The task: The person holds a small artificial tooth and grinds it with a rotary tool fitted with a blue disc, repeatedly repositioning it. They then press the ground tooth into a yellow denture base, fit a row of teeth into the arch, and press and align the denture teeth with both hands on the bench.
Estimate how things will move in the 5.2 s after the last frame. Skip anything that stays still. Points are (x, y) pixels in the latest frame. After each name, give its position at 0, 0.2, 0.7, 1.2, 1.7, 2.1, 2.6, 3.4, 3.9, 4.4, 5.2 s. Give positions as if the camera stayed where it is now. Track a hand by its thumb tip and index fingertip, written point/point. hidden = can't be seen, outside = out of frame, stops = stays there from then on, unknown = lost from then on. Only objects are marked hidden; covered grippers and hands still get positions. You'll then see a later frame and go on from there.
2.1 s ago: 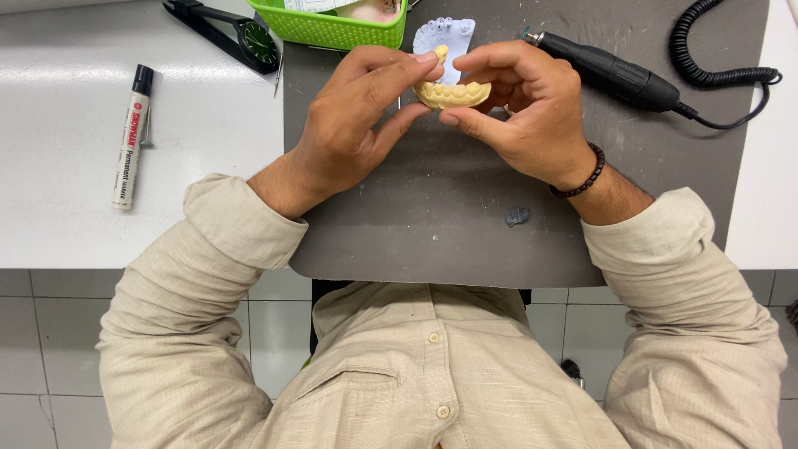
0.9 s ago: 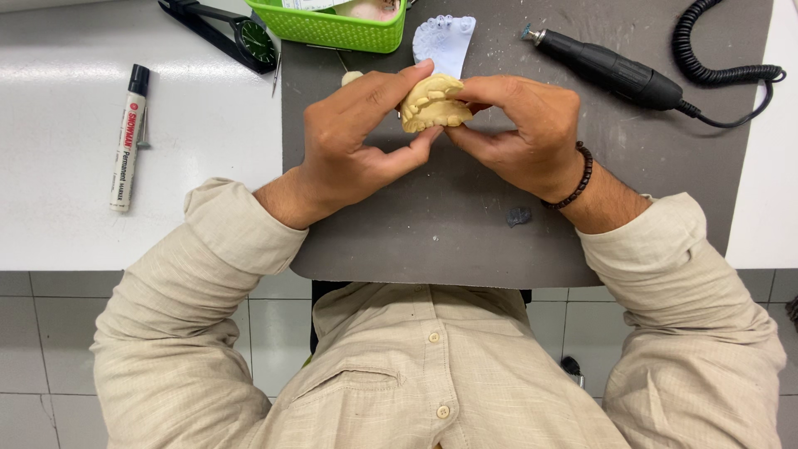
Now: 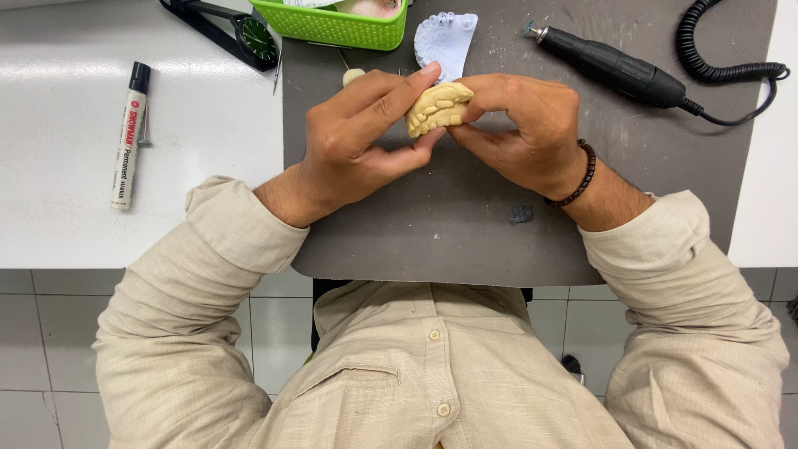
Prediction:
yellow dental arch model: (439, 109) (440, 113) (433, 104) (434, 111) (430, 114) (430, 111) (398, 102) (432, 151) (434, 148) (436, 154) (436, 146)
left hand: (434, 126)/(436, 68) (435, 126)/(442, 79) (434, 122)/(434, 60) (426, 124)/(433, 55) (430, 128)/(435, 67) (427, 139)/(432, 65) (406, 137)/(414, 64) (402, 149)/(448, 118) (402, 137)/(442, 140) (405, 153)/(442, 153) (406, 148)/(438, 138)
right hand: (438, 117)/(466, 104) (438, 115)/(465, 98) (441, 118)/(463, 104) (442, 120)/(473, 120) (436, 125)/(458, 114) (436, 135)/(458, 125) (434, 169)/(461, 123) (440, 174)/(461, 136) (446, 180)/(461, 147) (447, 182)/(458, 138) (443, 172)/(463, 141)

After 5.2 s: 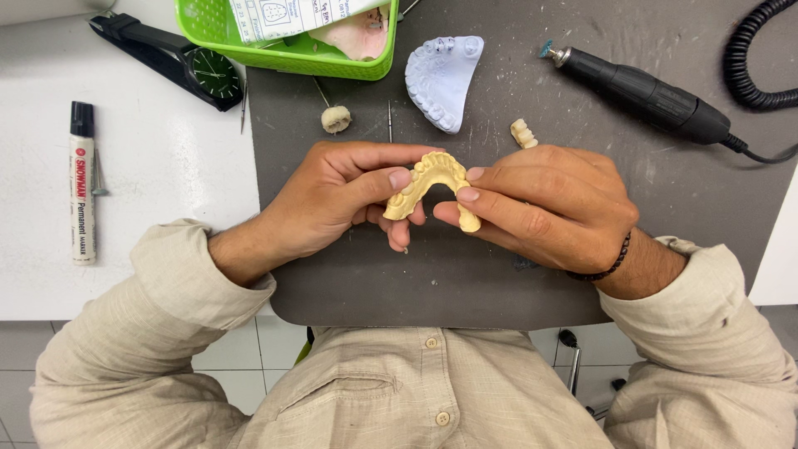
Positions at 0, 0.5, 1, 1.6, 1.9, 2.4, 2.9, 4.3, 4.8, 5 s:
yellow dental arch model: (433, 178) (430, 174) (426, 163) (433, 169) (437, 166) (438, 171) (437, 167) (434, 158) (433, 157) (431, 163)
left hand: (399, 174)/(436, 157) (402, 176)/(429, 146) (423, 184)/(423, 136) (429, 188)/(439, 143) (430, 185)/(443, 140) (423, 188)/(433, 149) (422, 180)/(433, 146) (423, 175)/(427, 135) stops
right hand: (441, 213)/(463, 194) (455, 204)/(471, 161) (442, 180)/(437, 142) (441, 183)/(449, 142) (443, 180)/(451, 142) (442, 175)/(452, 148) (444, 172)/(451, 147) (449, 170)/(446, 130) stops

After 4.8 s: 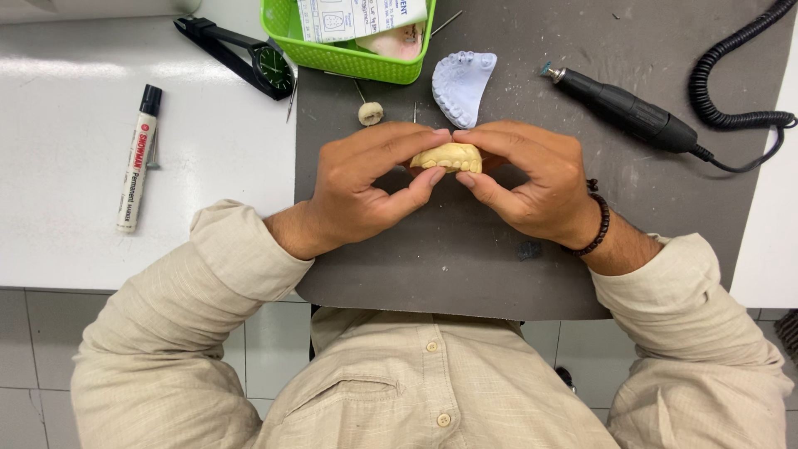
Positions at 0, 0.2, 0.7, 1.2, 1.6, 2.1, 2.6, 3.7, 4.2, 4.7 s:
left hand: (440, 173)/(443, 133) (440, 177)/(443, 135) (441, 180)/(444, 155) (443, 179)/(447, 150) (446, 182)/(443, 150) (447, 182)/(433, 133) (442, 174)/(442, 131) (441, 184)/(452, 155) (443, 179)/(450, 149) (440, 178)/(452, 142)
right hand: (458, 171)/(458, 132) (459, 174)/(460, 136) (453, 178)/(453, 141) (458, 173)/(453, 138) (453, 183)/(457, 143) (450, 200)/(467, 160) (460, 194)/(433, 149) (464, 181)/(458, 153) (466, 173)/(463, 145) (464, 177)/(467, 140)

